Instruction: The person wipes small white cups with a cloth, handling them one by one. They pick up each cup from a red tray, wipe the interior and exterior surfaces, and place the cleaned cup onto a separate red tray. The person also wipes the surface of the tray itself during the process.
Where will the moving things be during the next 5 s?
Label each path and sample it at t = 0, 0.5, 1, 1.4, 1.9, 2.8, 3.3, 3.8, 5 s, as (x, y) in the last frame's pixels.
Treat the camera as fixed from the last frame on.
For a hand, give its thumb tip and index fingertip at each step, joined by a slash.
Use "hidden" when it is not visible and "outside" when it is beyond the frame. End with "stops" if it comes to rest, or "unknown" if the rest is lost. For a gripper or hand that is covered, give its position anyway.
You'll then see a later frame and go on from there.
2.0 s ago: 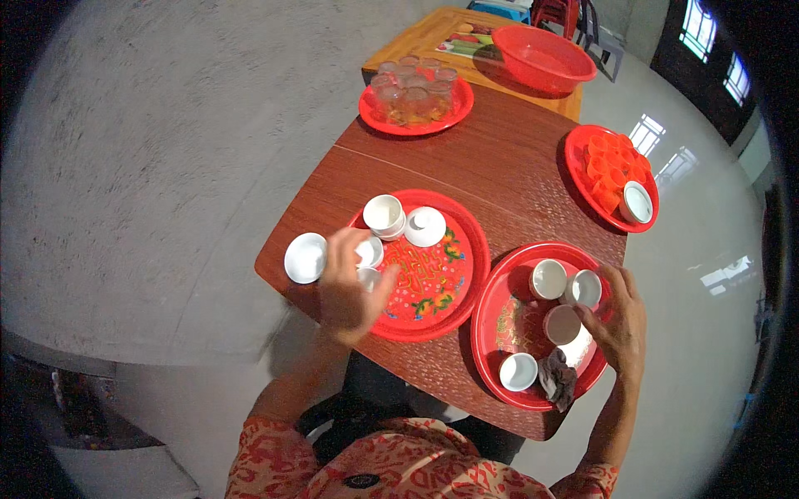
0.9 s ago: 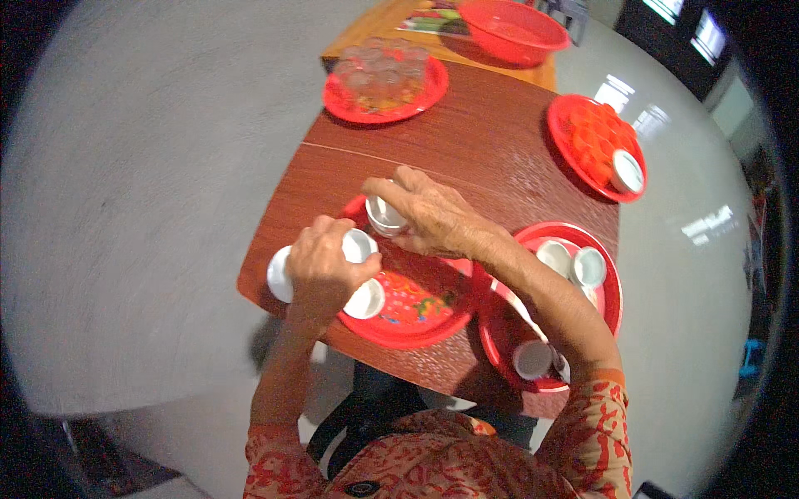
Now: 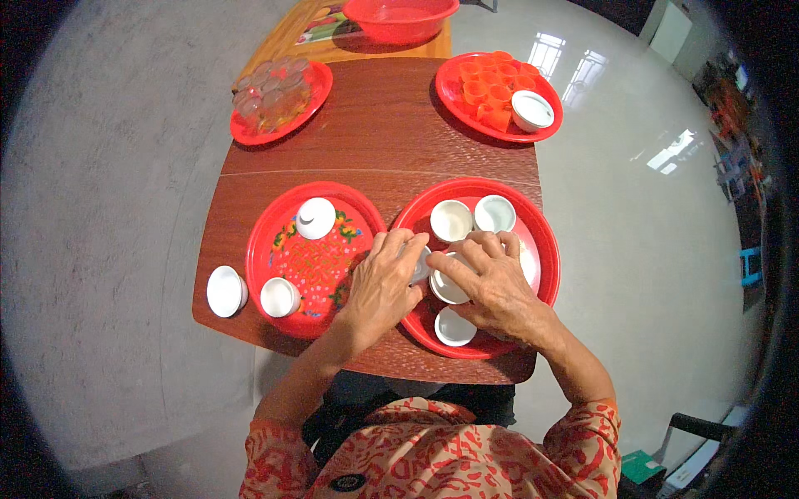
small white cup: (280, 297) (280, 297) (280, 297) (283, 297) (294, 295) (541, 284) (533, 272) (524, 278) (524, 278)
white lid with knob: (316, 217) (316, 217) (316, 217) (316, 217) (315, 227) (542, 247) (512, 231) (520, 231) (520, 231)
left hand: (418, 281)/(424, 237) (421, 274)/(431, 231) (409, 288)/(398, 226) (305, 318)/(265, 274) (309, 307)/(282, 271) (532, 301)/(546, 259) (527, 292)/(527, 264) (520, 307)/(517, 263) (288, 307)/(295, 298)
right hand: (460, 303)/(431, 258) (453, 304)/(437, 255) (450, 316)/(441, 253) (348, 234)/(325, 206) (320, 224)/(310, 215) (556, 258)/(556, 237) (526, 238)/(514, 217) (558, 234)/(552, 209) (559, 261)/(553, 249)

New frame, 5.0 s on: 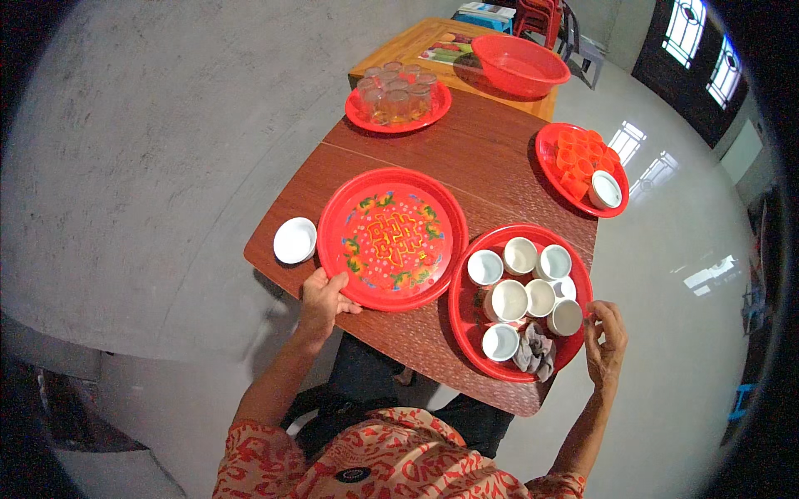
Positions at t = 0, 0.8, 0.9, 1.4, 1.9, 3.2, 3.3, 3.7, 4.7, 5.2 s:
red floral tray: (392, 238) (395, 213) (404, 216) (457, 238) (536, 212) (579, 68) (577, 64) (562, 52) (555, 25) (529, 36)
left hand: (344, 272)/(351, 267) (334, 246)/(341, 238) (337, 247)/(346, 240) (357, 255)/(374, 247) (448, 199)/(462, 203) (478, 200)/(474, 149) (480, 197)/(473, 145) (483, 200)/(467, 153) unknown
right hand: (590, 320)/(590, 307) (587, 321)/(588, 305) (583, 321)/(584, 306) (544, 290)/(531, 281) (615, 263)/(596, 252) (595, 77)/(590, 74) (591, 71)/(585, 69) (574, 58)/(579, 60) (573, 47)/(582, 39) (564, 54)/(572, 39)

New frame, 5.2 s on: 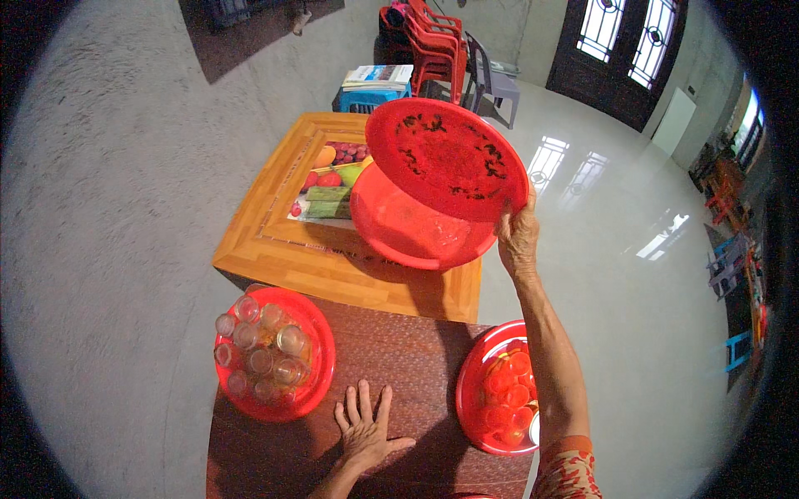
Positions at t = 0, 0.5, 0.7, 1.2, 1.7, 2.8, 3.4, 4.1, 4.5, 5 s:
red floral tray: (447, 160) (487, 212) (485, 226) (376, 314) (368, 351) (346, 366) (340, 359) stops
left hand: (413, 442)/(386, 391) (414, 432)/(384, 381) (406, 434)/(373, 393) (315, 452)/(301, 438) (307, 404)/(318, 392) (326, 413)/(329, 407) (326, 417)/(331, 415) (376, 489)/(373, 489) outside outside
right hand: (505, 204)/(519, 176) (509, 244)/(512, 232) (509, 256)/(506, 247) (459, 318)/(449, 288) (452, 304)/(435, 279) (405, 325)/(409, 323) (385, 311)/(388, 305) (435, 375)/(424, 349) outside outside

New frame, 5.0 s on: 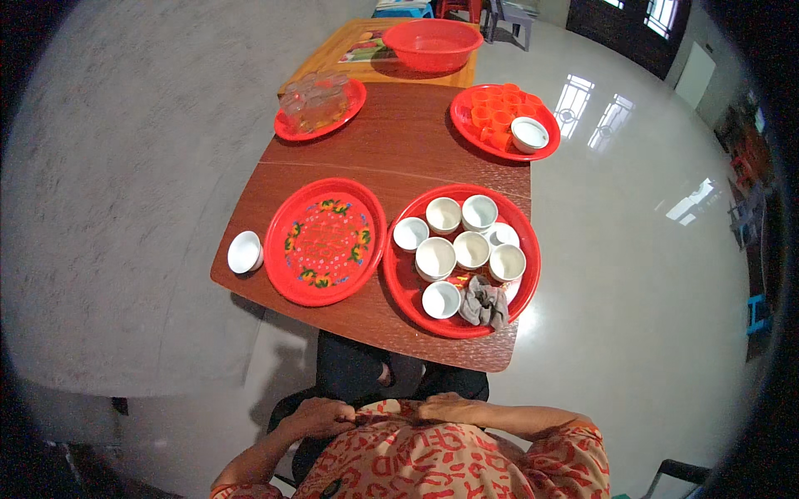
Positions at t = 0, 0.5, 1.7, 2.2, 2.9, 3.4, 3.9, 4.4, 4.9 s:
shallow white bowl: (245, 252) (245, 252) (245, 252) (246, 253) (310, 270) (409, 311) (480, 320) (486, 303) (488, 300)
grey cloth: (484, 303) (484, 303) (484, 303) (484, 303) (484, 303) (473, 295) (546, 297) (525, 296) (517, 297)
left hand: (354, 428)/(347, 423) (348, 429)/(348, 425) (325, 398)/(316, 396) (233, 258)/(234, 258) (294, 270)/(306, 266) (388, 307)/(398, 299) (457, 317)/(461, 290) (466, 304)/(467, 276) (459, 309)/(459, 271)
right hand: (424, 423)/(412, 417) (427, 412)/(415, 410) (414, 411)/(406, 407) (437, 393)/(421, 378) (510, 317)/(513, 306) (473, 317)/(477, 290) (549, 306)/(551, 290) (524, 305)/(531, 286) (513, 307)/(523, 290)

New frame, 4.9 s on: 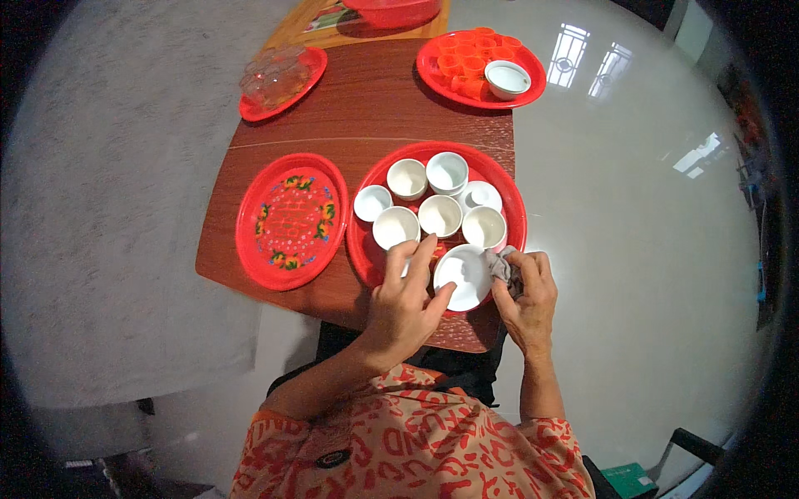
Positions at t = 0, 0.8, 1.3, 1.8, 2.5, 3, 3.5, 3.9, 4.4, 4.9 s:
shallow white bowl: (463, 277) (413, 272) stops
grey cloth: (503, 268) (499, 272) (466, 305) (400, 321) (386, 320) (400, 333) (392, 301) (390, 294) (388, 292) (356, 316)
small white cup: (401, 276) (393, 280) (388, 299) (382, 303) (379, 306) (374, 306) (359, 301) (364, 314) (353, 308) (355, 302)
left hand: (434, 286)/(428, 243) (401, 295)/(380, 263) (403, 319)/(382, 263) (391, 326)/(383, 270) (393, 327)/(385, 278) (383, 329)/(370, 276) (376, 321)/(356, 273) (376, 335)/(366, 282) (372, 327)/(350, 277) (366, 323)/(355, 276)
right hand: (500, 280)/(510, 260) (499, 279)/(506, 262) (471, 314)/(470, 292) (416, 332)/(401, 315) (402, 321)/(384, 303) (419, 331)/(396, 315) (398, 309)/(398, 288) (386, 305)/(388, 283) (390, 307)/(394, 284) (377, 333)/(356, 297)

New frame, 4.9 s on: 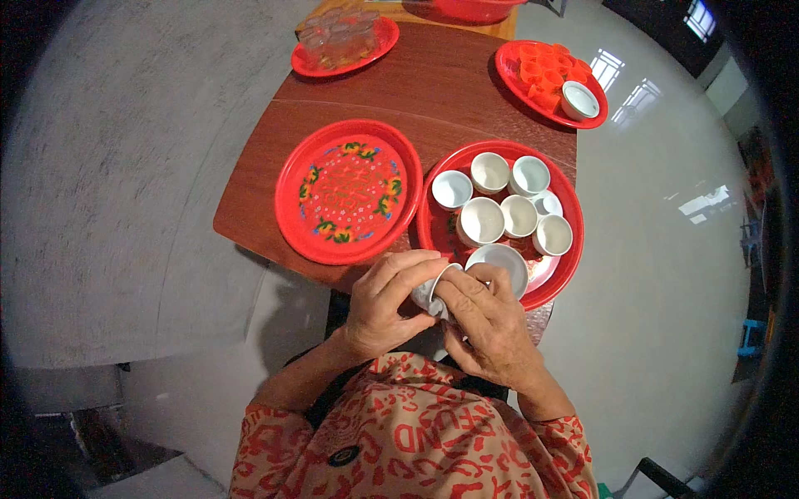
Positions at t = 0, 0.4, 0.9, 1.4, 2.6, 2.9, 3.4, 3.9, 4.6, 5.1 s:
red floral tray: (348, 191) (348, 191) (348, 191) (348, 191) (336, 216) stops
grey cloth: (439, 304) (444, 320) (423, 326) (456, 304) (342, 262) (353, 223) (327, 208) (297, 228) (299, 204) (302, 198)
small white cup: (434, 289) (436, 302) (414, 289) (416, 283) (302, 298) (305, 296) (312, 299) stops
left hand: (432, 311)/(444, 262) (429, 322)/(446, 276) (420, 305)/(411, 260) (428, 316)/(409, 254) (300, 269)/(310, 270) (306, 271)/(312, 266) (313, 275)/(317, 265) (315, 274)/(318, 267) (315, 276)/(319, 267) (304, 272)/(307, 270)
right hand: (450, 323)/(445, 285) (455, 332)/(442, 306) (434, 332)/(427, 307) (455, 322)/(452, 293) (348, 290)/(340, 277) (363, 238)/(354, 221) (335, 210)/(331, 201) (306, 231)/(298, 223) (308, 208)/(297, 201) (311, 193)/(301, 187)

